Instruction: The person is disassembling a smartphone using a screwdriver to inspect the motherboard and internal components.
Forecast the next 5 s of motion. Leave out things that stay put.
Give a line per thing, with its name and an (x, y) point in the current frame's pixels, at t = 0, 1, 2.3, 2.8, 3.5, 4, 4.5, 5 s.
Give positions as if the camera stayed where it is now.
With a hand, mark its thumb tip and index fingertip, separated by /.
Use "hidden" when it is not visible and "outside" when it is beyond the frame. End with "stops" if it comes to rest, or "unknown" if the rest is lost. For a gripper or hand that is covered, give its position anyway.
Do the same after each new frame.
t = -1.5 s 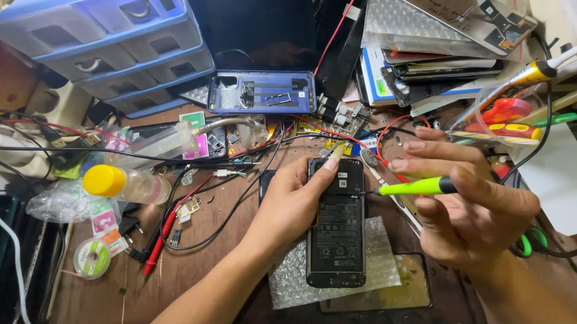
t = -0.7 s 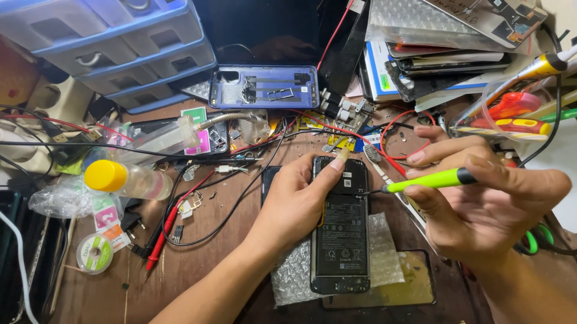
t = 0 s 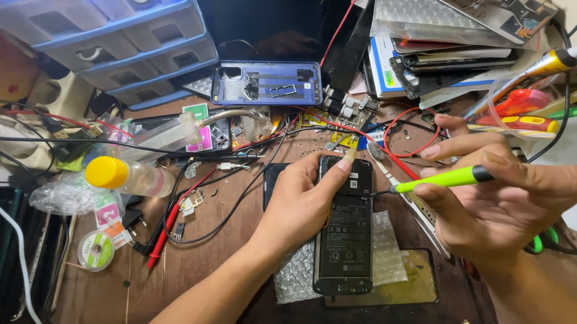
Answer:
green precision screwdriver: (438, 181) (490, 170) (501, 188) (493, 236) (454, 256) (430, 267) (403, 114) (373, 116)
opened smartphone with exposed battery: (344, 227) (344, 230) (421, 180) (387, 221) (336, 253) stops
left hand: (347, 158)/(349, 177) (347, 156)/(355, 172) (328, 144)/(320, 126) (315, 216)/(318, 186) (315, 221)/(313, 201) (324, 213)/(323, 180) (315, 213)/(312, 181) (314, 213)/(313, 183)
right hand: (421, 178)/(510, 162) (482, 178)/(470, 161) (464, 144)/(476, 139) (444, 209)/(443, 178) (381, 274)/(370, 257) (381, 259)/(379, 223) (421, 88)/(377, 95) (366, 106)/(360, 117)

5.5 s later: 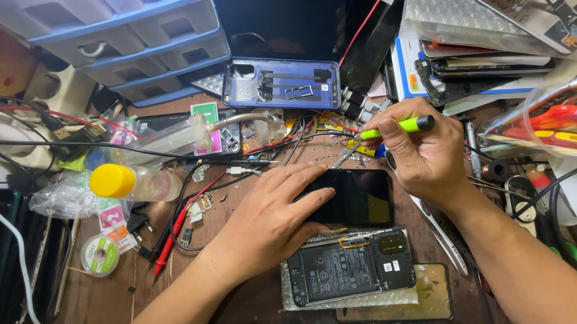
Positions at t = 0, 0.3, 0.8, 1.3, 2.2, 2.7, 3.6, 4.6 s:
green precision screwdriver: (389, 130) (389, 132) (454, 147) (480, 194) (496, 206) (479, 190) (469, 189) (471, 191)
opened smartphone with exposed battery: (351, 266) (351, 266) (351, 266) (361, 265) (356, 246) stops
left hand: (329, 223)/(329, 192) (326, 224)/(329, 193) (339, 231)/(330, 199) outside/(394, 272) (363, 296)/(382, 238) (373, 306)/(378, 250) (371, 303)/(377, 250) (370, 300)/(376, 250)
right hand: (383, 120)/(375, 130) (381, 122)/(374, 130) (436, 151)/(452, 131) (454, 208)/(496, 170) (456, 208)/(542, 187) (454, 193)/(522, 165) (446, 197)/(506, 167) (448, 196)/(509, 166)

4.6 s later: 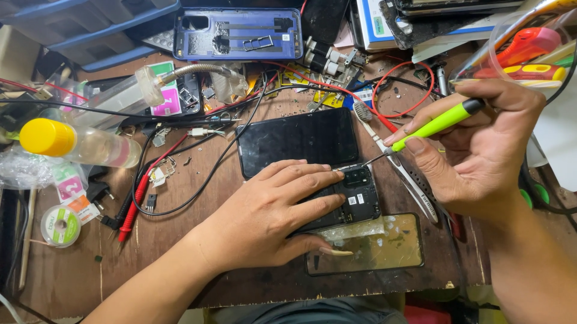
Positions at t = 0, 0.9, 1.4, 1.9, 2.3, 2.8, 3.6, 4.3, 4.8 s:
green precision screwdriver: (431, 128) (435, 135) (425, 141) (426, 140) (423, 141) (400, 148) (402, 143) (403, 147) (398, 149)
right hand: (410, 137)/(467, 95) (413, 143)/(474, 102) (402, 152)/(457, 109) (401, 150)/(457, 108) (398, 154)/(451, 109) (408, 154)/(424, 124) (393, 152)/(450, 125) (410, 158)/(452, 129) (402, 158)/(440, 134)

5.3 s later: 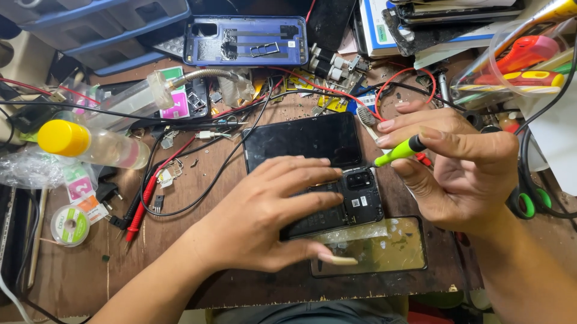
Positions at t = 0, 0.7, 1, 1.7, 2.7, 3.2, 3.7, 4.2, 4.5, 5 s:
green precision screwdriver: (398, 152) (396, 152) (393, 152) (395, 154) (397, 152) (398, 151) (401, 148) (406, 112) (399, 91) (404, 100)
opened smartphone with exposed battery: (326, 203) (326, 203) (326, 203) (326, 203) (326, 203) (326, 203) (325, 201) (329, 167) (327, 151) (324, 149)
smartphone with black screen and blue back: (302, 145) (309, 143) (307, 142) (301, 154) (197, 179) (182, 181) stops
small rectangular bubble wrap sheet: (335, 236) (335, 236) (335, 236) (335, 236) (335, 236) (335, 236) (333, 232) (338, 196) (336, 179) (331, 184)
left hand: (333, 257)/(340, 200) (308, 171)/(306, 133) (308, 174)/(312, 130) (287, 139)/(293, 132) (176, 165)/(178, 145) (249, 194)/(227, 153) (319, 241)/(322, 189) (320, 202)/(326, 154) (316, 185)/(322, 136) (320, 192)/(320, 142)
right hand: (398, 162)/(429, 132) (395, 163)/(428, 129) (392, 163)/(422, 128) (391, 168)/(424, 129) (390, 172)/(425, 127) (390, 173)/(424, 128) (395, 162)/(425, 122) (404, 124)/(446, 98) (396, 101)/(433, 69) (400, 116)/(433, 79)

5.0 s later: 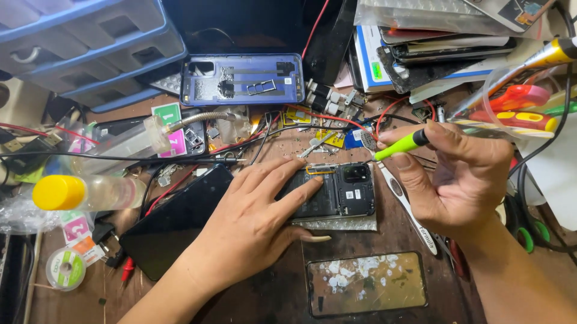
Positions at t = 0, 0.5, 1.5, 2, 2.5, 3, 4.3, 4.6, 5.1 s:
left hand: (318, 233)/(317, 183) (312, 240)/(323, 187) (299, 238)/(310, 184) (301, 236)/(310, 183) stops
right hand: (397, 158)/(429, 131) (397, 161)/(429, 131) (389, 154)/(420, 110) (394, 153)/(422, 113) (389, 154)/(443, 128) (393, 159)/(434, 130) (393, 154)/(455, 135) (386, 151)/(441, 133) (386, 152)/(448, 130)

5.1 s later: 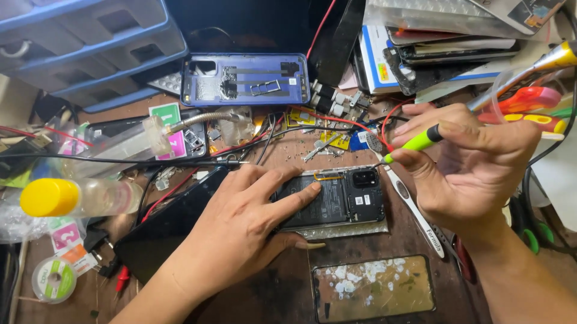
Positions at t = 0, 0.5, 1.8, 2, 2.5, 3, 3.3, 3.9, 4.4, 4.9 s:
green precision screwdriver: (412, 146) (415, 147) (404, 154) (403, 154) (388, 154) (374, 149) (377, 151) (376, 155) (382, 155) (378, 149)
left hand: (310, 242)/(318, 189) (306, 240)/(314, 191) (354, 260)/(343, 194) (352, 255)/(343, 193) (343, 241)/(343, 191) (347, 243)/(343, 193) (348, 243)/(344, 194) (337, 230)/(347, 192) stops
right hand: (397, 155)/(466, 133) (398, 145)/(421, 141) (383, 153)/(442, 133) (387, 159)/(439, 136) (371, 163)/(411, 143) (374, 154)/(415, 135) (375, 157)/(423, 141) (380, 163)/(398, 136) (367, 168)/(432, 143) (380, 165)/(421, 136)

